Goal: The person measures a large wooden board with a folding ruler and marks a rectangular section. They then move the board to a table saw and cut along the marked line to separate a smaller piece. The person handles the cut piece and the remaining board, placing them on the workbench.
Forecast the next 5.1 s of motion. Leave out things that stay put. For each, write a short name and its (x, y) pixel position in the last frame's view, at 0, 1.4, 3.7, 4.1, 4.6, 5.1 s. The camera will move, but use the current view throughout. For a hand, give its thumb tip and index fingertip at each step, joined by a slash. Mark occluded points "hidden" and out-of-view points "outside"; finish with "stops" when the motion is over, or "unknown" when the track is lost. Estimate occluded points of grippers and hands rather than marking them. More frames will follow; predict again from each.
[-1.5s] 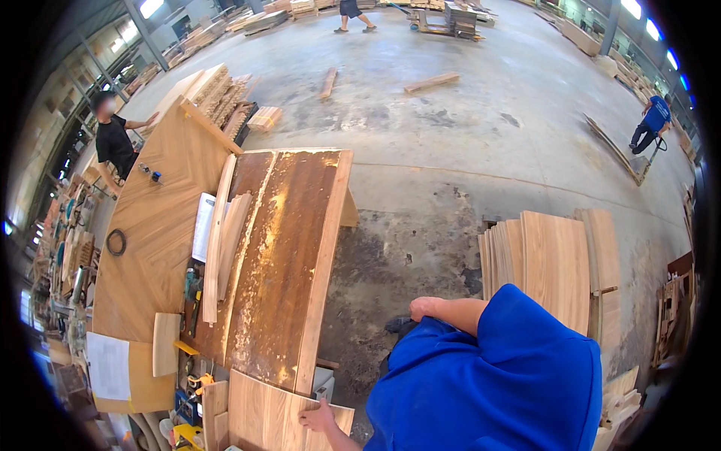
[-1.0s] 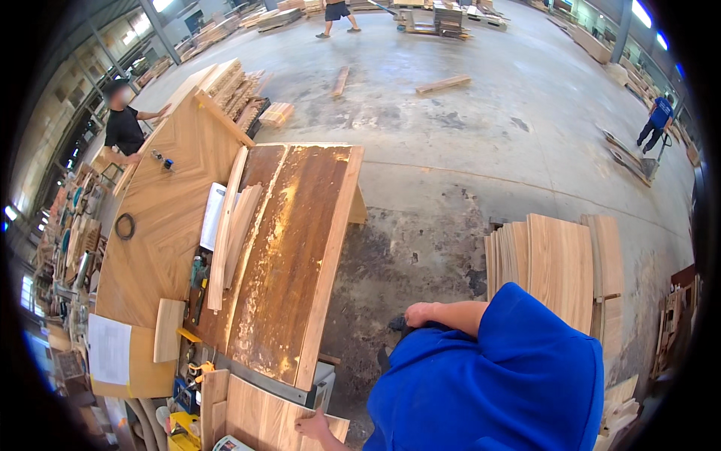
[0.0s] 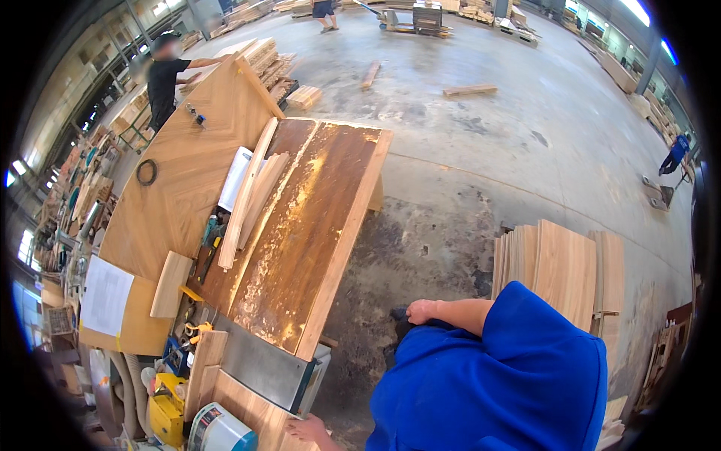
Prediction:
large wooden panel: (257, 431) outside outside outside outside outside
left hand: (306, 416)/(286, 424) outside outside outside outside outside
right hand: (410, 321)/(412, 318) (341, 334)/(331, 322) (352, 342)/(355, 331) (350, 347)/(350, 333) (347, 348)/(345, 333) (308, 400)/(305, 388)

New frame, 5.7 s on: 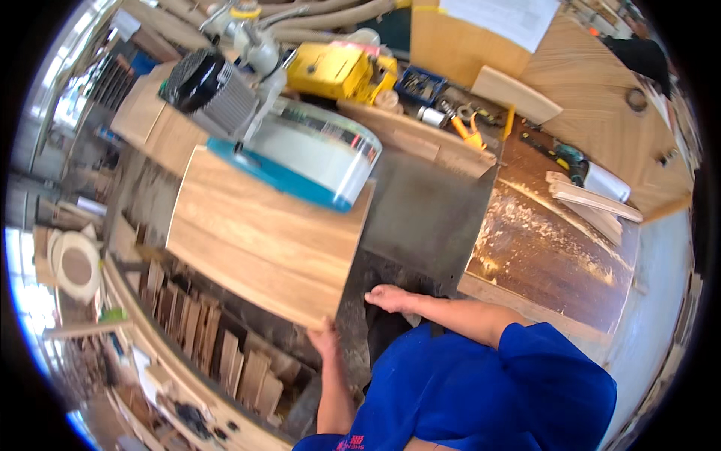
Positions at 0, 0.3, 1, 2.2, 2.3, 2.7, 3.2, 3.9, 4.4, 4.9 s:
large wooden panel: (266, 235) (311, 253) (353, 284) (374, 270) (371, 269) (356, 258) (344, 245) (316, 236) (285, 235) (255, 247)
left hand: (327, 316)/(324, 319) (380, 335)/(371, 332) (289, 360)/(293, 351) (395, 357)/(403, 346) (392, 354)/(401, 343) (420, 324)/(404, 323) (405, 281)/(375, 253) (364, 265)/(343, 239) (341, 255)/(320, 229) (324, 254)/(316, 231)
right hand: (365, 296)/(374, 308) (399, 295)/(393, 303) (466, 284)/(468, 289) (458, 213)/(449, 192) (453, 208)/(443, 189) (443, 184)/(437, 168) (454, 152)/(459, 146) (457, 153)/(463, 148) (459, 155)/(464, 149) (462, 160)/(463, 152)

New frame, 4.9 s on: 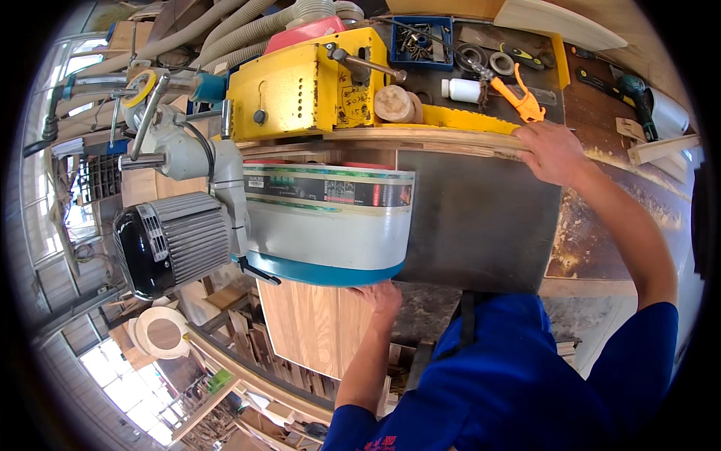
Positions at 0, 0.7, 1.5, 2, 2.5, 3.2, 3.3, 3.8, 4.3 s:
large wooden panel: (315, 307) (290, 308) (261, 283) (246, 264) (248, 253) (250, 268) (264, 266) (299, 289) (327, 294)
left hand: (387, 280)/(369, 261) (366, 268)/(358, 255) (328, 258)/(301, 240) (281, 294)/(265, 297) (281, 332)/(289, 333) (310, 337)/(320, 333) (327, 331)/(337, 326) (380, 328)/(393, 325) (354, 347)/(359, 346)
right hand: (523, 153)/(521, 137) (525, 155)/(523, 137) (535, 154)/(530, 133) (479, 220)/(479, 190) (463, 292)/(467, 281) (414, 298)/(421, 291) (396, 298)/(405, 290) (394, 290)/(399, 292) (436, 277)/(440, 282)

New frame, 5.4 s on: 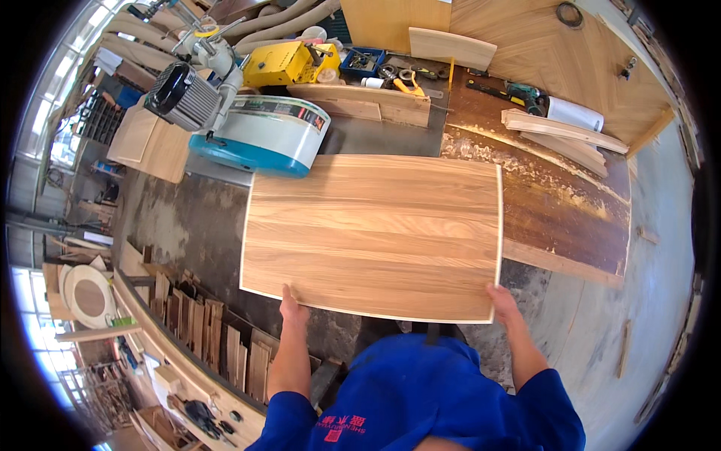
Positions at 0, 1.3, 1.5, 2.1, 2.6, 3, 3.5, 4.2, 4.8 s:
large wooden panel: (372, 237) (447, 220) (446, 226) (445, 235) (454, 227) (444, 227) (428, 212) (404, 207) (384, 200)
left hand: (285, 285)/(294, 283) (376, 266)/(375, 266) (378, 279)/(381, 285) (390, 172)/(374, 145) (362, 153)/(336, 138) (389, 291)/(396, 249) (385, 270)/(396, 248) (351, 264)/(367, 239) (337, 258)/(339, 230)
right hand: (487, 285)/(482, 286) (557, 283)/(556, 290) (555, 284)/(556, 294) (551, 296)/(549, 303) (551, 293)/(549, 303) (549, 296)/(544, 305) (541, 275)/(537, 283) (518, 269)/(519, 278) (494, 272)/(505, 254)

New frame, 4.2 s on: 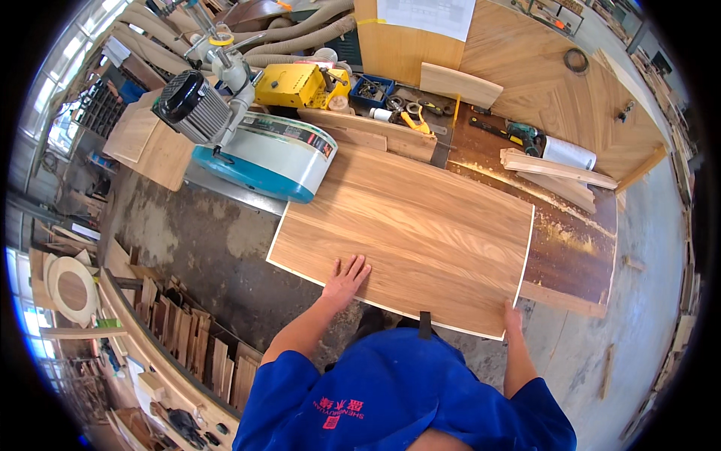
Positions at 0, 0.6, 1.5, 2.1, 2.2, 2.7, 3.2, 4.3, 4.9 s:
large wooden panel: (406, 237) (388, 229) (360, 220) (340, 216) (336, 215) (318, 212) (302, 209) (259, 198) (240, 193)
left hand: (351, 287)/(369, 265) (337, 280)/(342, 254) (380, 321)/(373, 286) (378, 325)/(370, 290) (377, 325)/(370, 291) (379, 324)/(373, 292) (369, 315)/(361, 285) (320, 292)/(312, 265) (302, 265)/(280, 239)
right hand: (508, 301)/(507, 309) (485, 304)/(496, 287) (451, 289)/(456, 276) (433, 283)/(439, 265) (438, 281)/(444, 264) (445, 290)/(454, 268) (445, 290)/(455, 267) (445, 287)/(457, 271) (428, 238)/(435, 234)

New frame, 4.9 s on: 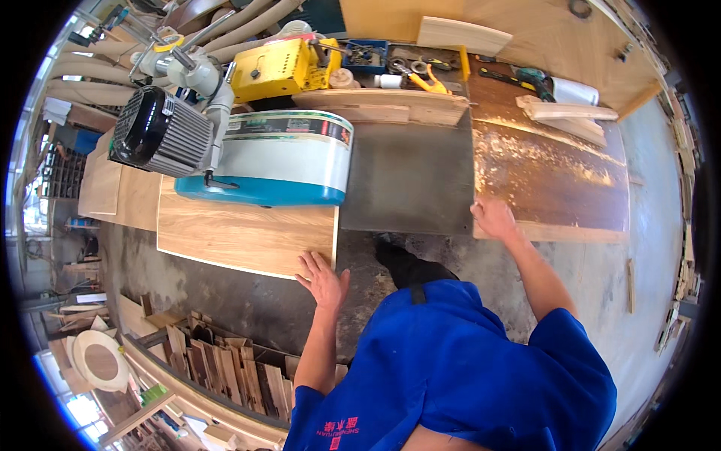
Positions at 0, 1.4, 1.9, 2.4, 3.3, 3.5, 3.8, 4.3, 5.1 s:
large wooden panel: (248, 216) (203, 254) (176, 228) (165, 215) (165, 200) (167, 196) (174, 195) (162, 199) (128, 202)
left hand: (346, 273)/(312, 253) (279, 257)/(268, 244) (245, 248)/(228, 236) (250, 259)/(223, 250) (225, 327)/(225, 328) (209, 326)/(210, 328) (196, 296)/(201, 298) (155, 238)/(161, 233) (122, 233)/(125, 229)
right hand: (474, 207)/(477, 201) (398, 90)/(401, 92) (413, 96)/(416, 98) (316, 203)/(321, 210) (225, 217)/(234, 224) (222, 221)/(229, 229) (223, 227)/(232, 232) (219, 231)/(234, 232) (179, 228)/(195, 233)

